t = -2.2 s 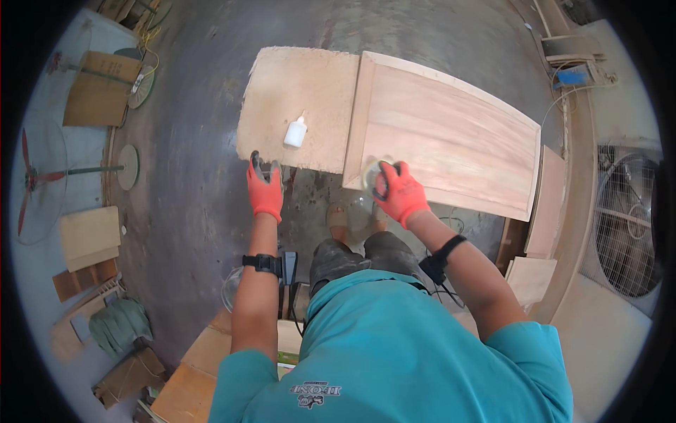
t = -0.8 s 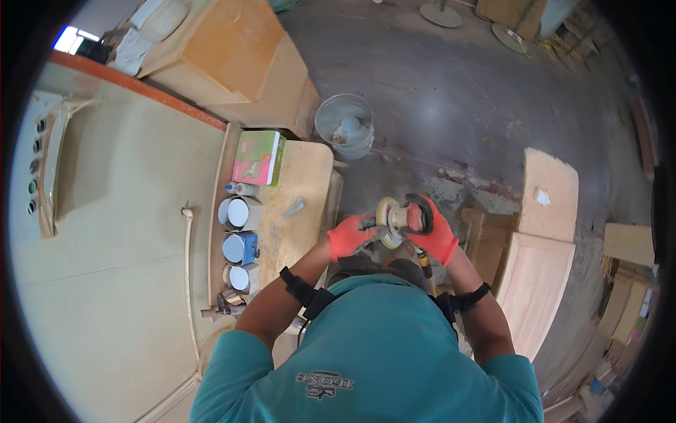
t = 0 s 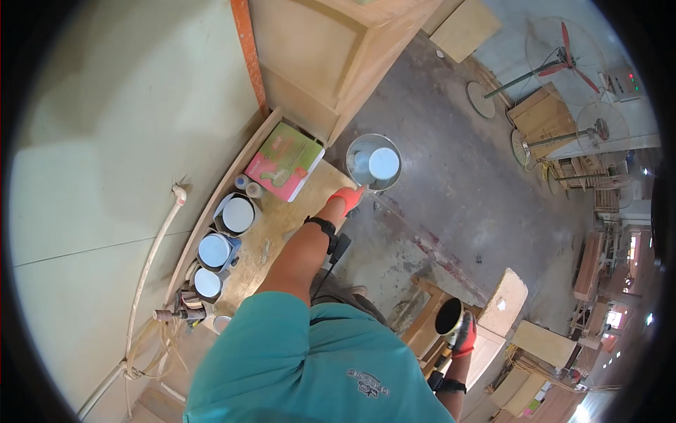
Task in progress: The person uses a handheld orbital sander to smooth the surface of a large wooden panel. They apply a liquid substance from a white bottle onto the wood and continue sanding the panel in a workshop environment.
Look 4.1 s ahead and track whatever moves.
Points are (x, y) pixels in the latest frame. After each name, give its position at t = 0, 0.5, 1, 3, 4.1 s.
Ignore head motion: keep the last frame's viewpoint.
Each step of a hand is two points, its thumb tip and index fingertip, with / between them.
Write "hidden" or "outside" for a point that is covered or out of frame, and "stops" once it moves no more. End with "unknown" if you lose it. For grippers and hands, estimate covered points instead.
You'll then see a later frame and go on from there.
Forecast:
handheld orbital sander: (455, 320) (427, 301) (417, 296) (397, 310) (438, 359)
worn light blue sanding disc: (384, 163) (356, 169) (356, 169) (356, 169) hidden
fresh light blue sanding disc: (213, 250) (213, 250) (219, 245) (211, 257) (449, 345)
left hand: (365, 190)/(359, 200) (237, 242)/(228, 241) (225, 248)/(211, 237) (206, 253)/(201, 245) (447, 327)/(441, 328)
right hand: (468, 316)/(463, 311) (436, 289)/(432, 285) (421, 282)/(420, 277) (404, 301)/(405, 294) (441, 363)/(443, 352)

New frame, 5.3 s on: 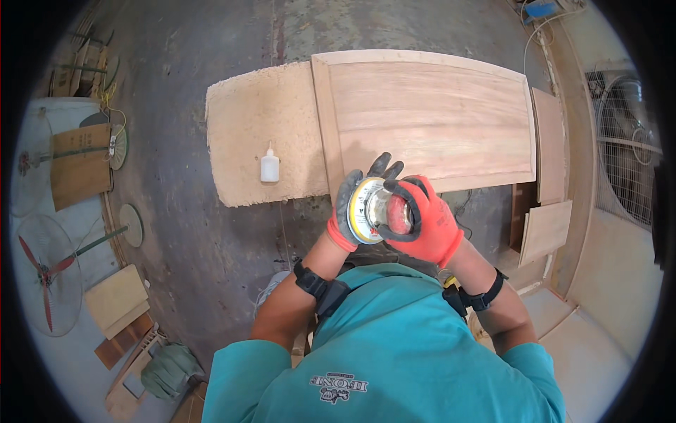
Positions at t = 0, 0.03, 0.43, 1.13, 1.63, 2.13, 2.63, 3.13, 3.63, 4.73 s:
handheld orbital sander: (382, 211) (382, 212) (382, 199) (370, 183) (344, 153) (327, 82) (323, 84) (343, 65) (380, 60) (437, 92)
small white squeeze bottle: (269, 167) (269, 167) (269, 167) (269, 167) (269, 167) (269, 167) (269, 167) (269, 167) (267, 166) (312, 105)
left hand: (352, 170)/(389, 156) (351, 171)/(388, 157) (332, 213)/(353, 205) (309, 188)/(340, 192) (311, 189)/(337, 189) (333, 198)/(345, 199) (337, 204)/(341, 206) (323, 203)/(315, 205) (279, 180)/(255, 167) (319, 122)/(310, 118)
right hand: (387, 233)/(396, 182) (386, 235)/(393, 185) (385, 217)/(387, 179) (372, 203)/(363, 173) (351, 168)/(340, 141) (332, 89)/(329, 63) (328, 93)/(326, 67) (344, 69)/(349, 46) (377, 62)/(389, 42) (437, 99)/(445, 72)

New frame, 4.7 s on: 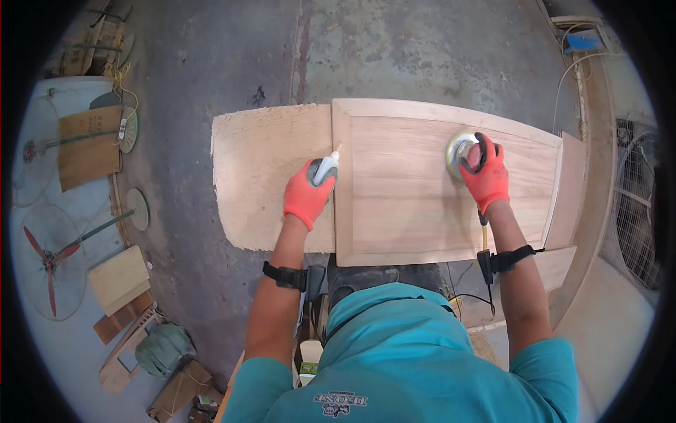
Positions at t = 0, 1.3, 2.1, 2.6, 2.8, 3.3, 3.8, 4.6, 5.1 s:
handheld orbital sander: (466, 157) (442, 160) (391, 152) (366, 150) (355, 150) (350, 113) (433, 137) (425, 144) (370, 119)
small white squeeze bottle: (326, 168) (324, 167) (329, 167) (311, 162) (311, 159) (311, 160) (330, 136) (334, 123) (315, 137)
left hand: (332, 176)/(324, 166) (333, 176)/(325, 168) (332, 177)/(326, 167) (314, 170)/(310, 157) (314, 168)/(311, 156) (313, 167)/(310, 155) (337, 148)/(328, 141) (344, 133)/(334, 130) (322, 144)/(319, 136)
right hand: (464, 165)/(479, 135) (439, 173)/(453, 140) (391, 172)/(396, 132) (368, 167)/(362, 128) (365, 168)/(357, 129) (359, 129)/(358, 94) (430, 147)/(446, 117) (422, 157)/(435, 123) (374, 135)/(377, 98)

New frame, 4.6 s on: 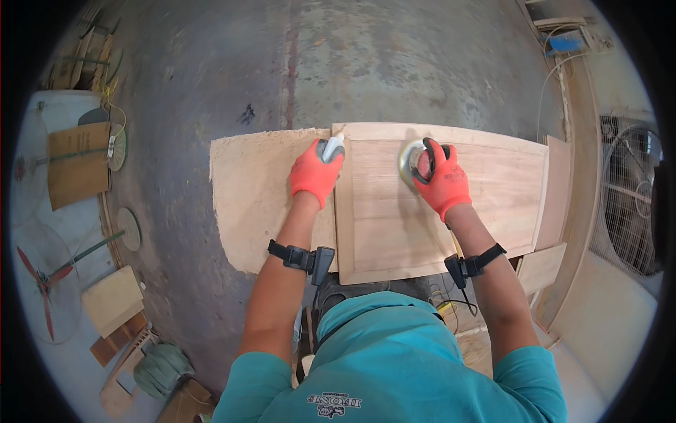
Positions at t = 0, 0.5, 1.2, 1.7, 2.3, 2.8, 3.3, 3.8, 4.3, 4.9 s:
handheld orbital sander: (419, 163) (367, 141) (354, 128) (426, 137) (501, 143) (492, 137) (510, 142) (539, 157) (543, 162) (539, 164)
small white squeeze bottle: (333, 147) (315, 161) (312, 163) (311, 165) (344, 168) (333, 167) (326, 166) (322, 168) (324, 168) (318, 167)
left hand: (342, 156)/(331, 152) (320, 167)/(317, 159) (313, 171)/(309, 160) (314, 172)/(313, 162) (347, 168)/(346, 162) (337, 164)/(334, 161) (327, 162)/(328, 162) (320, 163)/(322, 163) (322, 163)/(324, 164) (317, 162)/(319, 163)
right hand: (417, 176)/(429, 142) (371, 157)/(374, 121) (356, 142)/(359, 110) (424, 148)/(439, 117) (496, 147)/(514, 128) (492, 143)/(500, 126) (513, 148)/(523, 132) (538, 158)/(552, 147) (541, 166)/(554, 154) (537, 169)/(551, 156)

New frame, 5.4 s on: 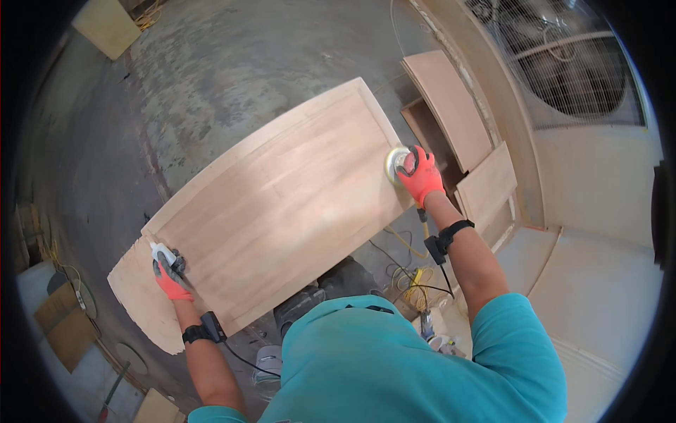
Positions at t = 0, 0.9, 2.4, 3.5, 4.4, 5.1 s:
handheld orbital sander: (402, 165) (394, 200) (374, 217) (365, 105) (305, 251) (292, 269)
small white squeeze bottle: (163, 255) (163, 244) (158, 255) (163, 255) (172, 238) (179, 229)
left hand: (157, 252)/(165, 249) (160, 243)/(167, 238) (151, 252)/(158, 246) (156, 254)/(164, 249) (167, 239)/(172, 231) (174, 235)/(177, 227)
right hand: (400, 173)/(417, 147) (389, 208)/(407, 182) (376, 231)/(384, 203) (365, 111)/(376, 85) (305, 263)/(311, 231) (292, 281)/(295, 250)

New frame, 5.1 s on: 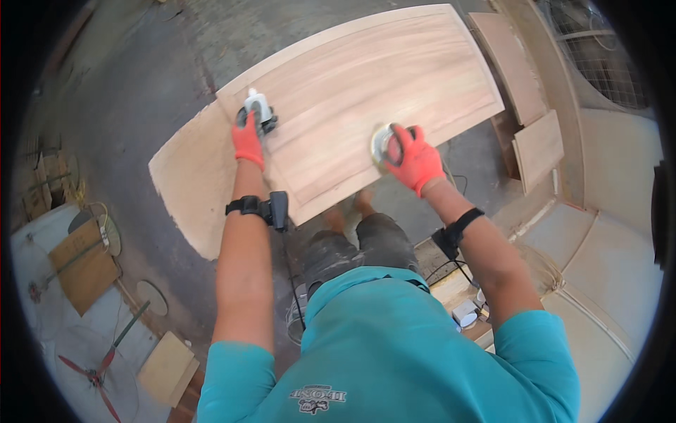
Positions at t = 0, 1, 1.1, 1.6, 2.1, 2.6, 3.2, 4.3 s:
handheld orbital sander: (389, 147) (463, 120) (479, 117) (465, 120) (338, 164) (377, 118) (492, 78) (346, 81)
small white squeeze bottle: (257, 106) (254, 112) (249, 116) (243, 120) (256, 118) (261, 121) (241, 138) (251, 145)
left hand: (251, 109)/(253, 106) (246, 109)/(252, 107) (243, 111)/(250, 111) (235, 121)/(240, 116) (250, 115)/(256, 114) (251, 117)/(260, 114) (233, 133)/(239, 130) (240, 145)/(248, 138)
right hand: (387, 161)/(395, 128) (459, 130)/(472, 105) (476, 125)/(491, 103) (465, 131)/(475, 103) (347, 186)/(330, 156) (384, 134)/(375, 103) (490, 86)/(500, 68) (352, 91)/(342, 68)

